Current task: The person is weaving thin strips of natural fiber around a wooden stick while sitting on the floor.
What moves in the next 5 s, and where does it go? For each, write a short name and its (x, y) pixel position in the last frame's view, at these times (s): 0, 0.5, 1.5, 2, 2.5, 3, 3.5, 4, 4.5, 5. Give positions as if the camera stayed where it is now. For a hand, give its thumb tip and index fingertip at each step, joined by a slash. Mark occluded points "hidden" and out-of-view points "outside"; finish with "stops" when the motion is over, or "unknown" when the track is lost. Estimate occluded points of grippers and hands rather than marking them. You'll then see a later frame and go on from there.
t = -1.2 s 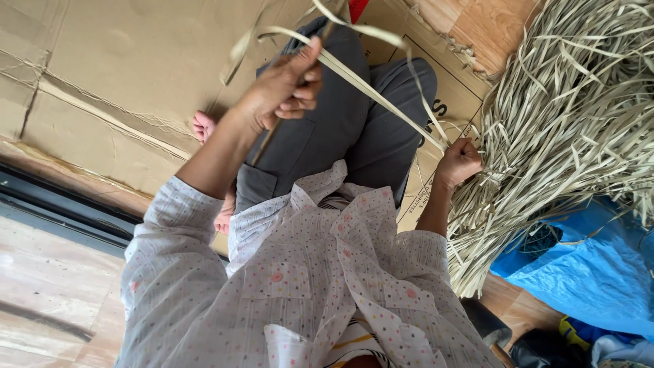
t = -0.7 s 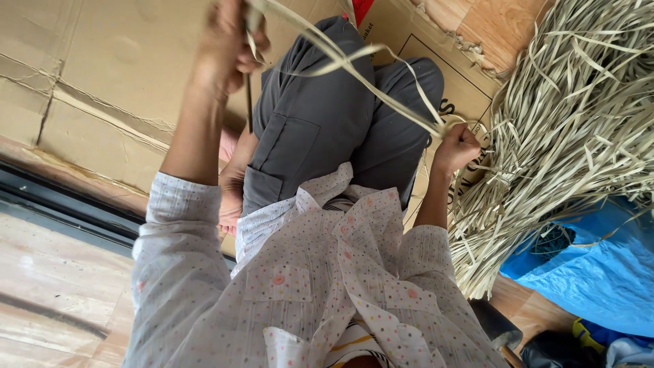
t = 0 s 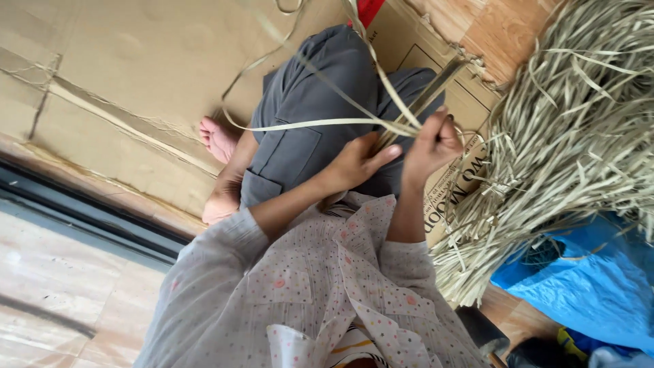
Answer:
flat wooden stick: (402, 123) (423, 119) (403, 122) (374, 100) (378, 100) (415, 116) (421, 125) (411, 94) (425, 111) (432, 118)
small bunch of thin fiber strips: (363, 119) (356, 105) (361, 115) (348, 108) (341, 107) (351, 116) (351, 117) (362, 73) (360, 104) (362, 100)
left hand: (396, 149)/(376, 161) (409, 134)/(396, 167) (387, 133)/(364, 174) (362, 110)/(343, 160) (390, 119)/(380, 127) (411, 125)/(402, 154) (409, 137)/(394, 176) (412, 153)/(397, 141) (418, 130)/(413, 122) (421, 134)/(401, 167)
right hand: (443, 106)/(424, 136) (437, 113)/(423, 147) (483, 132)/(465, 152) (481, 125)/(463, 142) (424, 95)/(414, 122) (441, 103)/(425, 134) (469, 109)/(451, 136) (472, 112)/(459, 139) (442, 103)/(424, 138) (459, 110)/(443, 139)

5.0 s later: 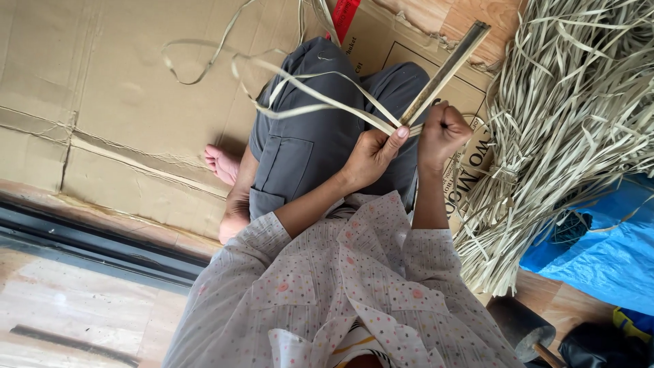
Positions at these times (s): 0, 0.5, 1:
flat wooden stick: (413, 112) (401, 113) (376, 99)
left hand: (404, 129)/(392, 165) (393, 124)/(383, 168) (365, 116)/(356, 155)
right hand: (444, 100)/(433, 131) (467, 109)/(453, 133) (473, 114)/(461, 136)

